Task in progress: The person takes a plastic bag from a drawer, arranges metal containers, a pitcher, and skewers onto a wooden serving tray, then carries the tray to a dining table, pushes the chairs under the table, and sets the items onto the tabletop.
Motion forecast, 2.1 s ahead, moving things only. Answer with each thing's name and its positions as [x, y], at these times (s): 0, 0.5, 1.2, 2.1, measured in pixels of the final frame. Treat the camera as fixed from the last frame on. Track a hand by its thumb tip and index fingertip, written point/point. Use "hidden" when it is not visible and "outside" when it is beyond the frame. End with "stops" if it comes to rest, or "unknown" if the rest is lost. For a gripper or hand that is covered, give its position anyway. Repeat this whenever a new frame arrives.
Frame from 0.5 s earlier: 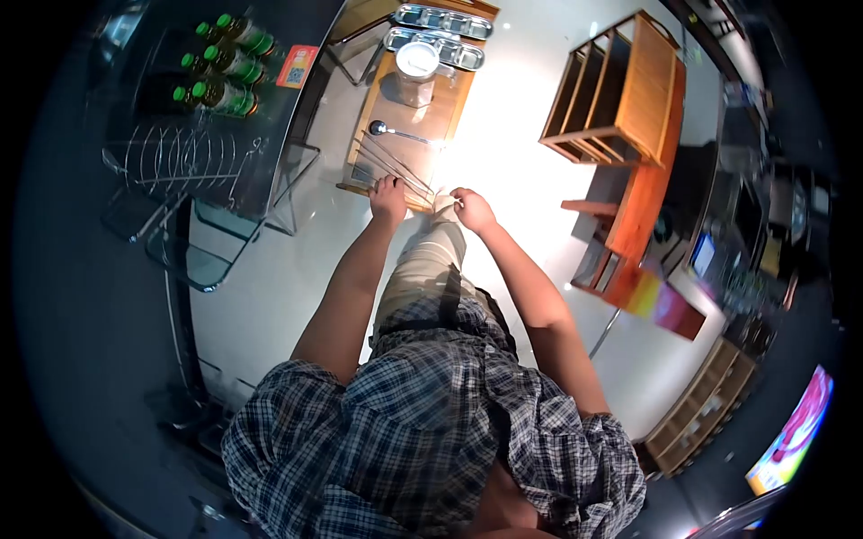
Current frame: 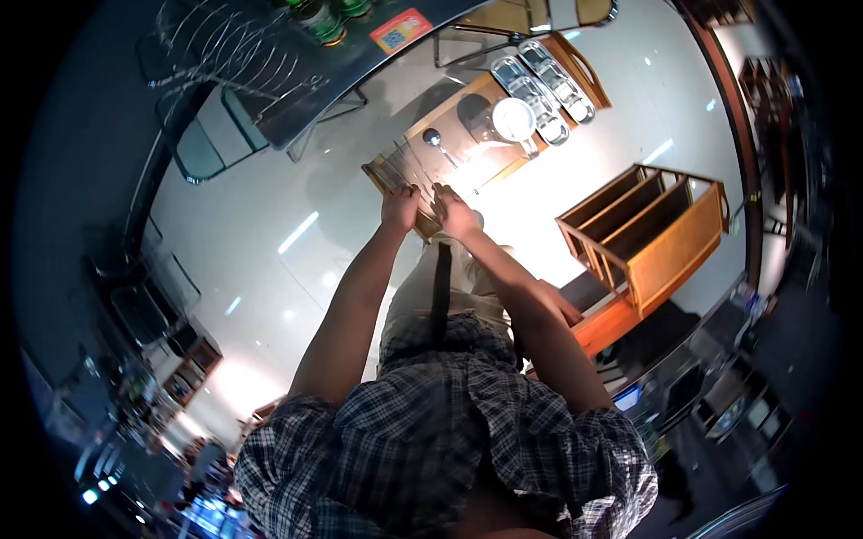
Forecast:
right hand: [443, 213]/[441, 196] [426, 193]/[427, 173] [426, 190]/[426, 177] [453, 172]/[454, 165]

